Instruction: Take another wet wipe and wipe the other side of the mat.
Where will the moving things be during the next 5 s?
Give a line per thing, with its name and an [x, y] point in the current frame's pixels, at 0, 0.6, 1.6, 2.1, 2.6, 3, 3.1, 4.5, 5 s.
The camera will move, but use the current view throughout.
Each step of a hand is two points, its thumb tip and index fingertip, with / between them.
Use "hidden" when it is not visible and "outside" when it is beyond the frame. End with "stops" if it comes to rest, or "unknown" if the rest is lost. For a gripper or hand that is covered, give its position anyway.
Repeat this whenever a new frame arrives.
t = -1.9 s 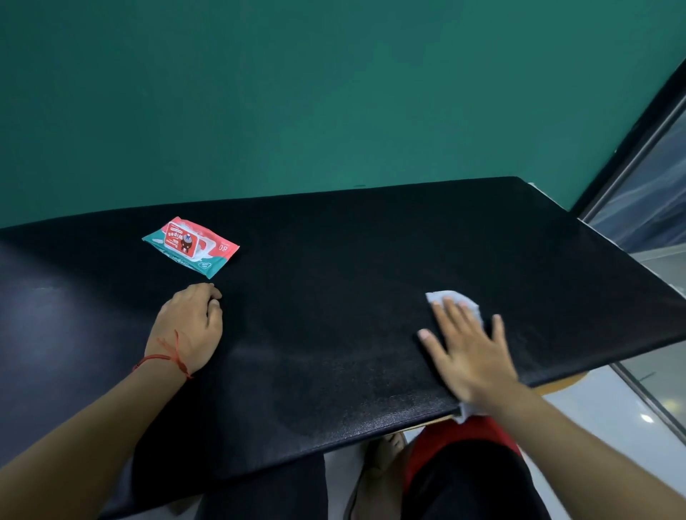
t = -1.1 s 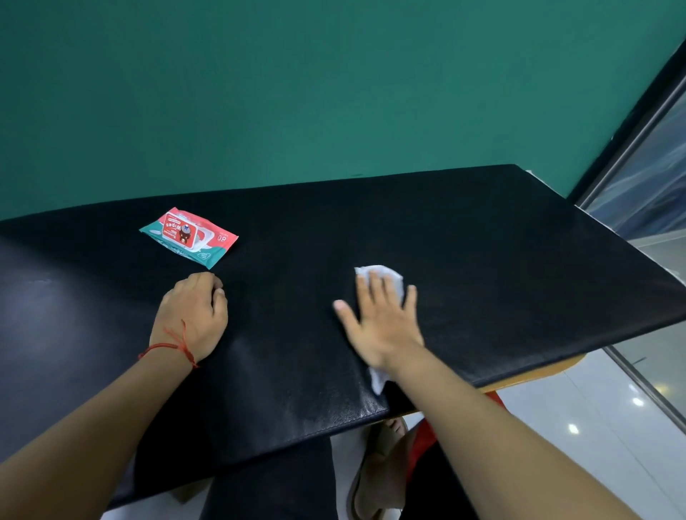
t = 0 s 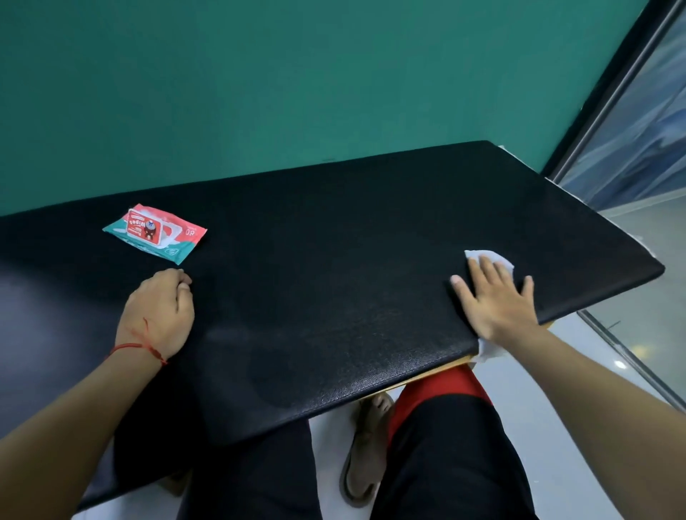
white wet wipe: [491, 297] [360, 281] [240, 323] [220, 316] [228, 316] [219, 347] [229, 353] [273, 378] [188, 396]
left hand: [180, 288]/[185, 285] [181, 284]/[187, 288] [177, 330]/[187, 314] [143, 339]/[152, 329] [141, 334]/[152, 330] [142, 335]/[151, 331] [141, 336]/[150, 331] [118, 338]/[132, 323] [97, 336]/[99, 306]
right hand: [458, 276]/[474, 258] [319, 266]/[353, 243] [201, 297]/[204, 296] [198, 256]/[249, 290] [254, 308]/[247, 319] [214, 296]/[209, 300] [229, 302]/[212, 309] [230, 333]/[238, 290] [143, 348]/[163, 303]

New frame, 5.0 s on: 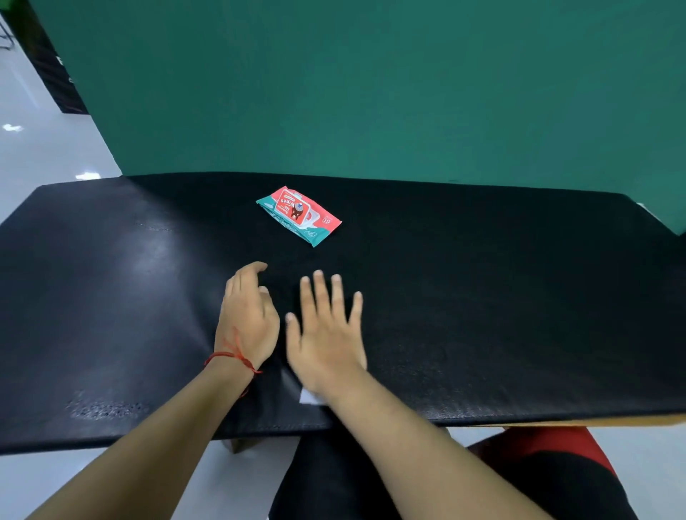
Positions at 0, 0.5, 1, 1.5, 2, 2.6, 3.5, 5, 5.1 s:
pink and teal wet wipe pack: [299, 215] [299, 215] [300, 213] [284, 203] [285, 203] [284, 204] [285, 201] [243, 207] [236, 210]
white wet wipe: [324, 369] [393, 345] [326, 342] [346, 283] [342, 224] [338, 196] [344, 183] [299, 193] [281, 196]
left hand: [258, 293]/[264, 268] [258, 289]/[268, 271] [298, 219]/[307, 205] [288, 226]/[285, 200] [285, 230]/[278, 199] [283, 231]/[277, 198] [287, 227]/[278, 195] [265, 211]/[240, 192] [254, 210]/[230, 190]
right hand: [294, 314]/[311, 279] [364, 291]/[387, 263] [287, 293]/[306, 261] [320, 236]/[345, 216] [322, 184]/[344, 172] [337, 148]/[342, 174] [320, 195]/[337, 179] [273, 205]/[293, 187] [257, 210]/[273, 191]

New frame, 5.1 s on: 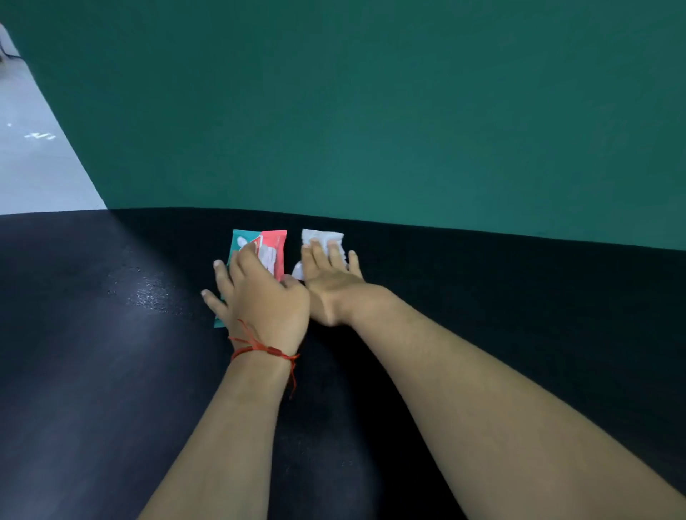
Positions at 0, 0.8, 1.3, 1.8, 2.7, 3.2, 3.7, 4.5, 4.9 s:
white wet wipe: [320, 255] [384, 260] [336, 309] [347, 310] [330, 316] [379, 419] [379, 383] [369, 481] outside
left hand: [282, 280]/[248, 246] [270, 287]/[242, 249] [277, 273]/[277, 237] [351, 279]/[332, 257] [359, 315]/[338, 279] [415, 439]/[394, 368] [429, 399]/[387, 337] [428, 503]/[386, 412] outside
right hand: [285, 276]/[308, 244] [336, 278]/[370, 247] [324, 340]/[316, 296] [473, 347]/[465, 314] [487, 340]/[488, 308] [490, 339]/[486, 310] stops

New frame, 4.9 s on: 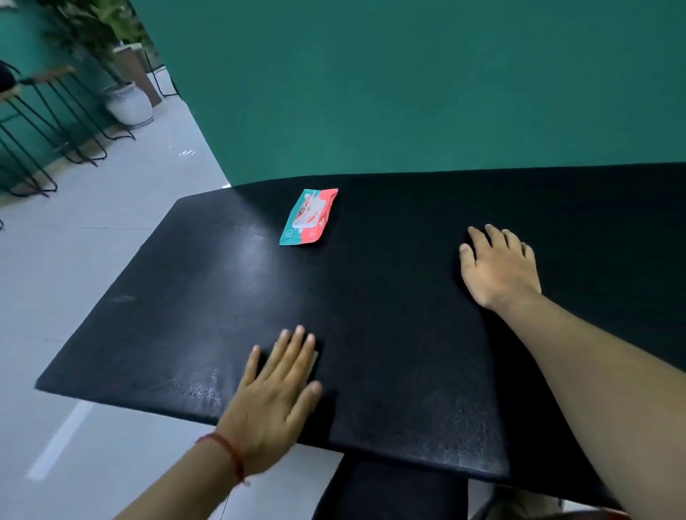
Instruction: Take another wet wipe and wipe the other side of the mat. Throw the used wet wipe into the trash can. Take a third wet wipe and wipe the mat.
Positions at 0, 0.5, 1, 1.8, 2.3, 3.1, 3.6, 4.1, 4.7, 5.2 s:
white wet wipe: [289, 369] [386, 399] [348, 404] [158, 423] [78, 455] outside outside outside outside hidden
left hand: [311, 382]/[307, 337] [437, 434]/[407, 356] [385, 464]/[362, 379] [94, 492]/[96, 488] outside/[32, 485] outside outside outside outside outside
right hand: [468, 243]/[477, 228] [471, 242]/[478, 228] [450, 308]/[451, 281] outside/[102, 470] outside outside outside outside outside outside/[150, 462]

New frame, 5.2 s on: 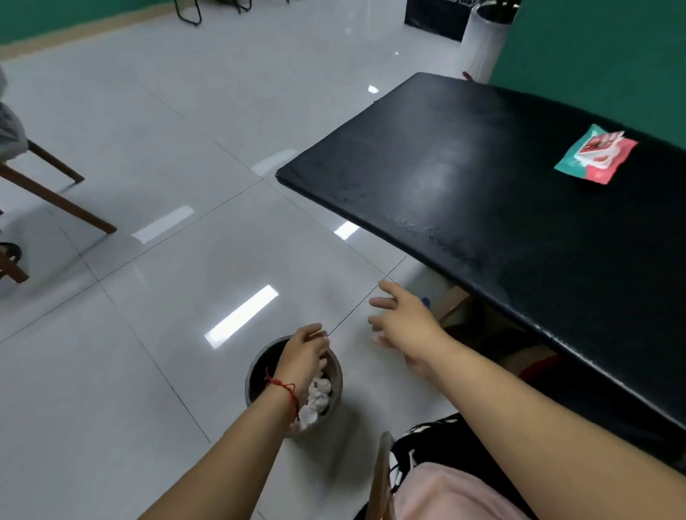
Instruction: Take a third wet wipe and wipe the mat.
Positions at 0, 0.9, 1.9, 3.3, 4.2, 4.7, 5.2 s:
pink and teal wet wipe pack: [596, 155] [596, 155] [648, 135] [620, 161] outside stops
white wet wipe: hidden hidden [645, 145] [602, 189] stops
black padded mat: [606, 255] [606, 255] [606, 255] [606, 255] [606, 255] [606, 255] outside
left hand: [327, 343]/[324, 330] [607, 179]/[604, 167] [634, 142]/[626, 160] [616, 166]/[612, 132] outside [602, 317]/[589, 270] [476, 276]/[527, 237]
right hand: [379, 325]/[380, 285] outside [653, 242]/[654, 220] [662, 289]/[664, 263] outside [620, 404]/[642, 339] outside

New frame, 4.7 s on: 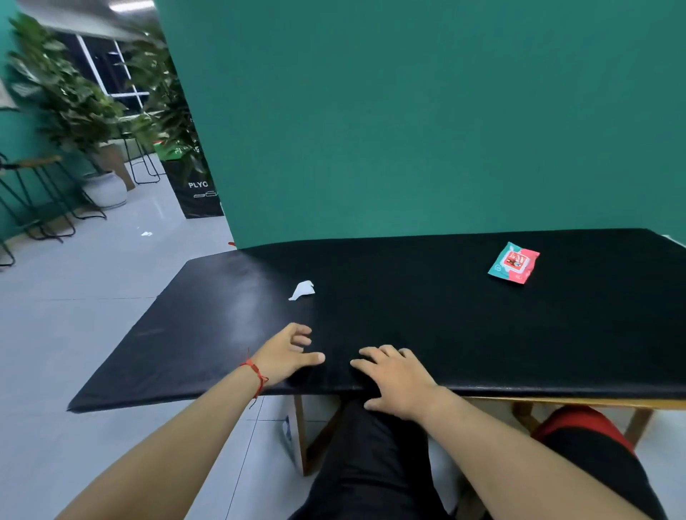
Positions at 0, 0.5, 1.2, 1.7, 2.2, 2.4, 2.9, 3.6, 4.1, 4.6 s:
pink and teal wet wipe pack: [514, 263] [514, 263] [514, 263] [514, 263] [514, 263] [514, 263] [490, 257] [453, 249] [408, 249] [408, 249]
black padded mat: [420, 300] [418, 299] [417, 304] [455, 303] [474, 305] [469, 305] [466, 306] [462, 307] [470, 306] [490, 306]
left hand: [324, 360]/[311, 336] [257, 382]/[270, 338] [246, 384]/[266, 334] [310, 379]/[331, 330] [368, 385]/[385, 341] [365, 384]/[387, 340] unknown
right hand: [365, 402]/[353, 356] [391, 386]/[350, 337] [430, 361]/[387, 329] [494, 369]/[455, 332] [531, 319]/[535, 302] [546, 297]/[558, 280] unknown

